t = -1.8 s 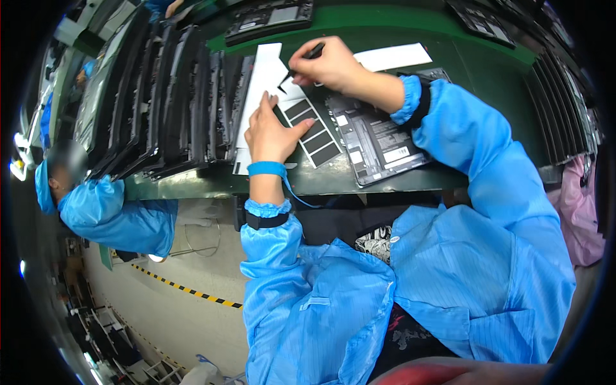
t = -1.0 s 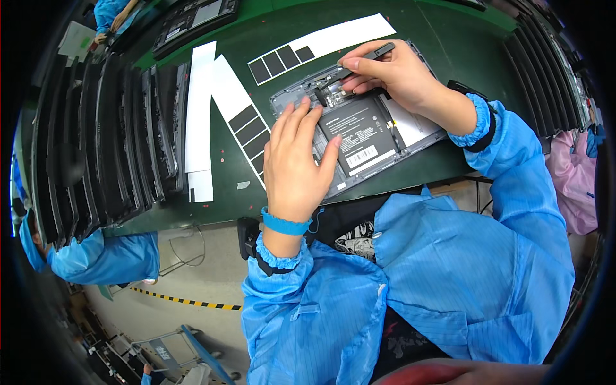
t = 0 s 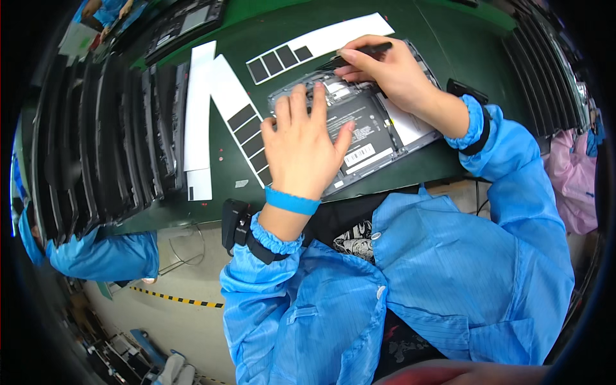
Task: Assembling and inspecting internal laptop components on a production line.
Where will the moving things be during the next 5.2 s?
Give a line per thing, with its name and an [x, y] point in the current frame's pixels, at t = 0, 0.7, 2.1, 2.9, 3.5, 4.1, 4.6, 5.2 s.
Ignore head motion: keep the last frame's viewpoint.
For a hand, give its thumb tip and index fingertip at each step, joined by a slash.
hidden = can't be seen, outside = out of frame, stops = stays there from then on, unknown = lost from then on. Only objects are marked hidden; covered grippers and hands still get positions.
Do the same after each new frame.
black tweezers: [356, 56] [265, 76] [264, 79] [415, 26] [424, 49] [418, 53] [419, 51] [437, 40]
black adhesive patch: [242, 117] hidden hidden hidden [387, 72] [387, 79] [386, 72] hidden
left hand: [346, 125]/[320, 89] [265, 115]/[246, 102] unknown
right hand: [344, 58]/[338, 58] [257, 81]/[260, 78] [254, 90]/[254, 83] [399, 24]/[390, 26] [421, 44]/[407, 47] [418, 47]/[407, 51] [418, 45]/[409, 48] [438, 26]/[419, 32]

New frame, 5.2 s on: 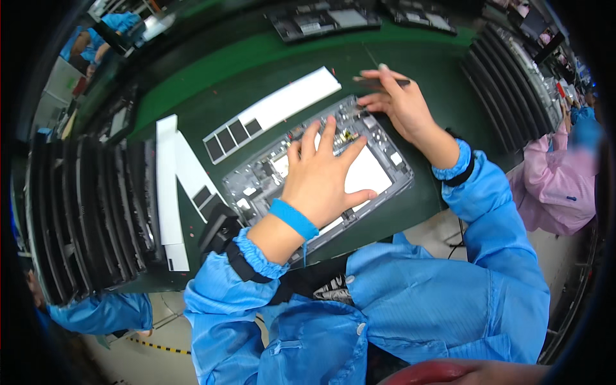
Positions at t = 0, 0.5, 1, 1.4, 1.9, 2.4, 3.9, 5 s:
black tweezers: [385, 84] hidden hidden hidden hidden hidden [275, 94] [346, 104]
open laptop chassis with battery: [320, 179] [317, 176] [220, 58] [190, 61] [169, 78] stops
open laptop chassis with battery: [322, 19] [322, 19] [322, 19] [322, 19] [304, 27] [319, 12] [329, 193] [329, 193]
left hand: [365, 188]/[362, 137] [349, 137]/[340, 136] [325, 148]/[320, 160] [314, 129]/[307, 135] [320, 139]/[313, 144] [298, 114]/[285, 114] [273, 142]/[261, 123] [301, 137]/[295, 146]
right hand: [384, 70]/[366, 78] [383, 139]/[378, 118] [305, 7]/outside [232, 26]/[237, 20] [340, 13]/[352, 8] outside [267, 96]/[273, 95] [343, 101]/[336, 103]

